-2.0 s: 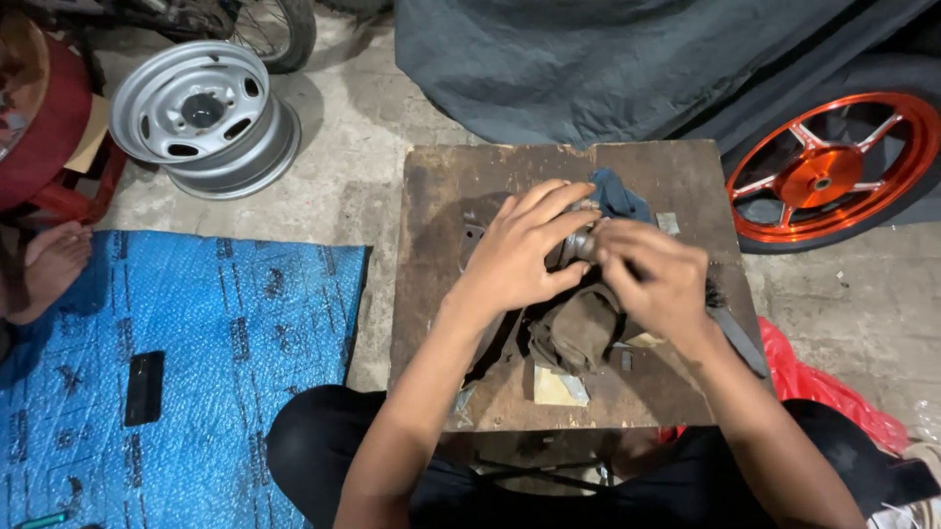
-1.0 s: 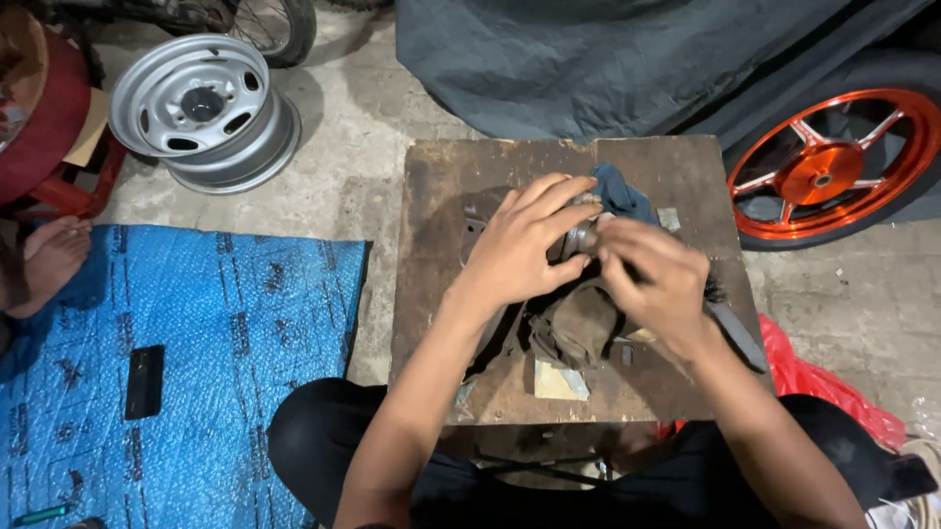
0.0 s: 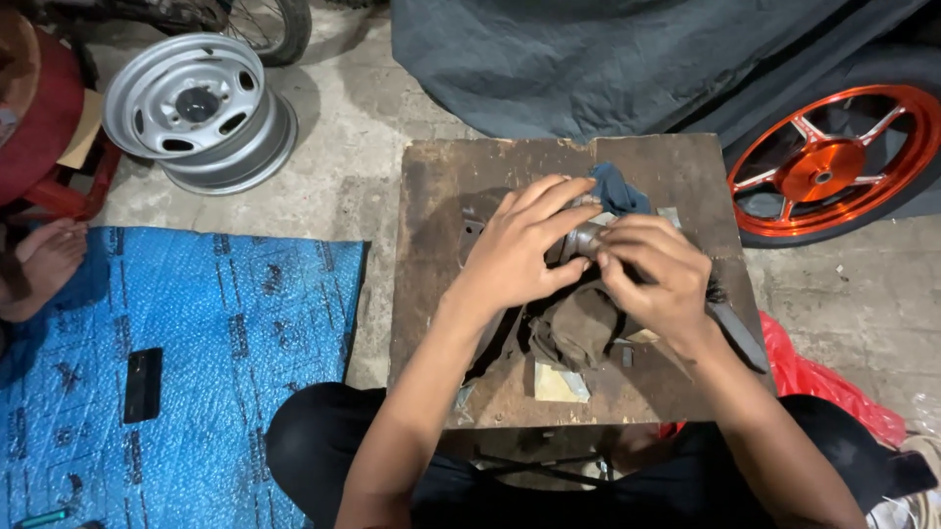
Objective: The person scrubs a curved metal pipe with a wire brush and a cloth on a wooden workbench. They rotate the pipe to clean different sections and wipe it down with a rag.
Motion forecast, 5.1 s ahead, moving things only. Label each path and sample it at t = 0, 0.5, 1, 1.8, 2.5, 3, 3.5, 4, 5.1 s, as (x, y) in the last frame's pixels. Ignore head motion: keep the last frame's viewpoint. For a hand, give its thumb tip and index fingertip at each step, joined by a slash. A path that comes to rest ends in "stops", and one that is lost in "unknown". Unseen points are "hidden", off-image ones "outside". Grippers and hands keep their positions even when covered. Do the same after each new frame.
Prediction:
right hand: (599, 244)/(602, 252) (612, 230)/(612, 240) (600, 235)/(602, 245) (602, 237)/(603, 253) (598, 241)/(600, 253) (599, 243)/(602, 258) (598, 245)/(603, 255) (589, 248)/(591, 254) (603, 234)/(597, 230)

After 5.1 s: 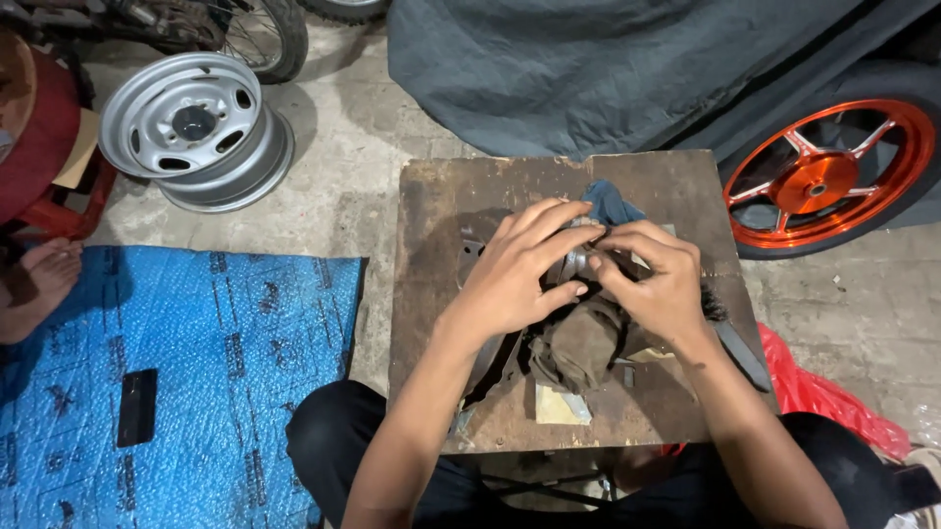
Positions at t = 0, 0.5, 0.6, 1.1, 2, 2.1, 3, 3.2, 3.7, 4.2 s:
right hand: (601, 253)/(595, 249) (595, 256)/(594, 265) (607, 244)/(604, 255) (600, 243)/(601, 257) (604, 245)/(603, 257) (594, 257)/(589, 266) (609, 235)/(600, 250) (602, 240)/(596, 250) (602, 241)/(596, 247) (592, 255)/(593, 264)

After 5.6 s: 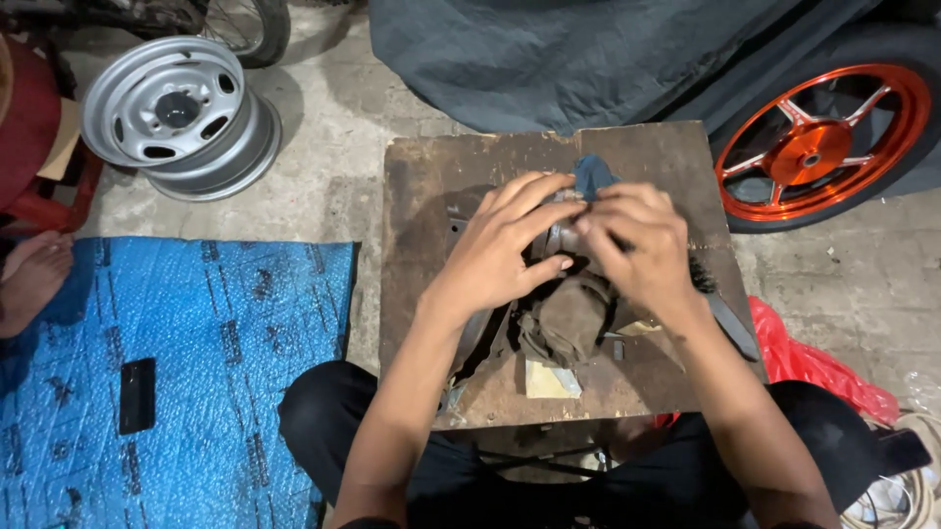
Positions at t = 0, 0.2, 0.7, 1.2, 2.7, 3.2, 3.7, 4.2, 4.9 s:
right hand: (584, 215)/(582, 225) (571, 233)/(573, 238) (580, 231)/(580, 239) (578, 241)/(578, 239) (577, 235)/(576, 239) (583, 229)/(582, 235) (589, 226)/(588, 237) (600, 228)/(598, 237) (604, 240)/(600, 248)

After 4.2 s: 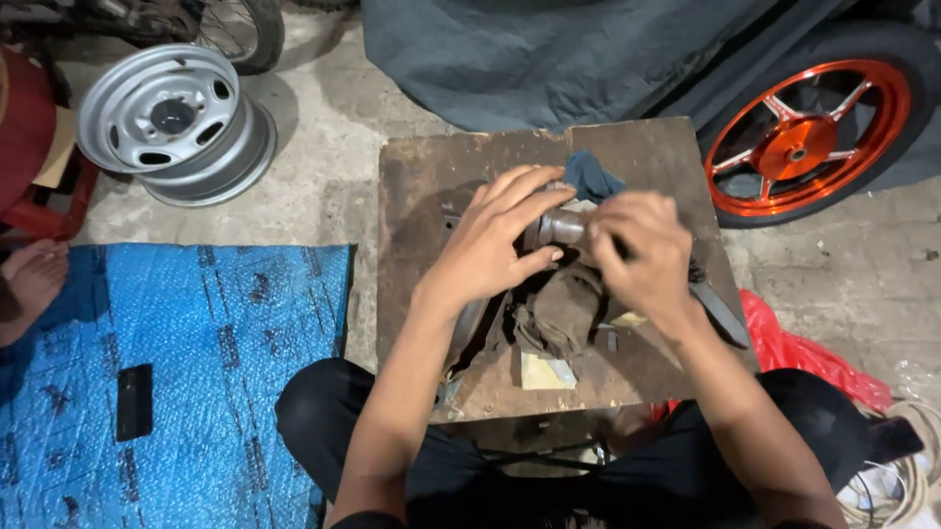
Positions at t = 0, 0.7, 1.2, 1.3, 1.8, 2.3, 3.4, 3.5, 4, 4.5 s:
right hand: (592, 220)/(590, 229) (596, 231)/(592, 239) (605, 226)/(605, 234) (616, 221)/(616, 231) (612, 223)/(612, 229) (619, 221)/(614, 229) (605, 232)/(603, 237) (615, 224)/(614, 234) (588, 235)/(594, 245) (589, 229)/(589, 213)

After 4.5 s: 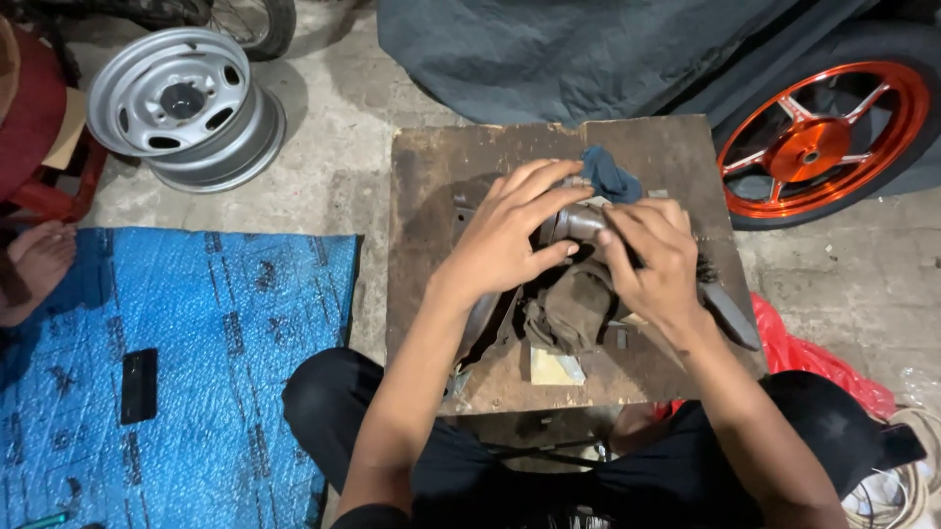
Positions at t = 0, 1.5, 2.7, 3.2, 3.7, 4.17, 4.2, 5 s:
right hand: (602, 226)/(602, 210) (586, 246)/(604, 215) (576, 258)/(601, 205) (574, 257)/(603, 214) (580, 252)/(595, 220) (585, 243)/(594, 225) (583, 247)/(592, 228) (609, 231)/(598, 228)

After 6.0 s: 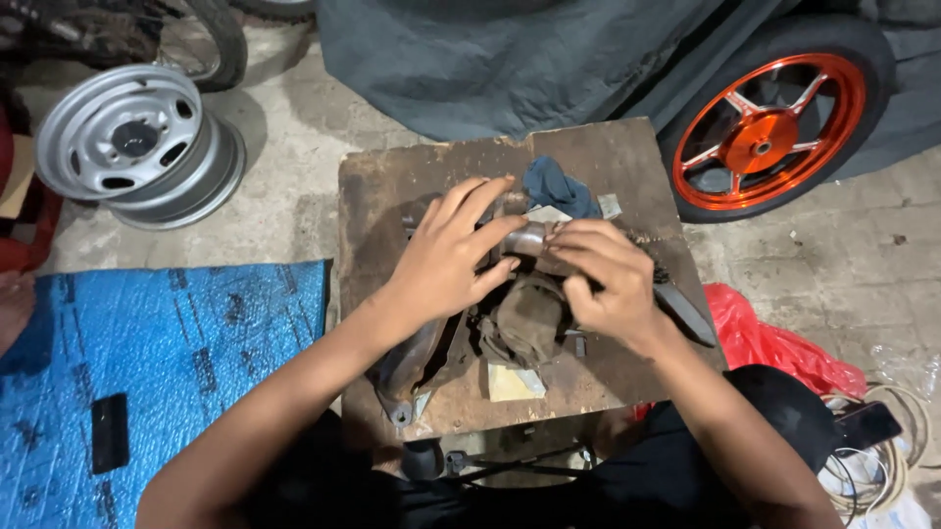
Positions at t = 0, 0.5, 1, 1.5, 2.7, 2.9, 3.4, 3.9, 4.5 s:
right hand: (574, 258)/(551, 251) (576, 261)/(552, 253) (576, 264)/(549, 252) (581, 259)/(555, 231) (569, 270)/(544, 259) (569, 262)/(550, 242) (566, 267)/(548, 244) (564, 265)/(545, 245) (567, 257)/(549, 234)

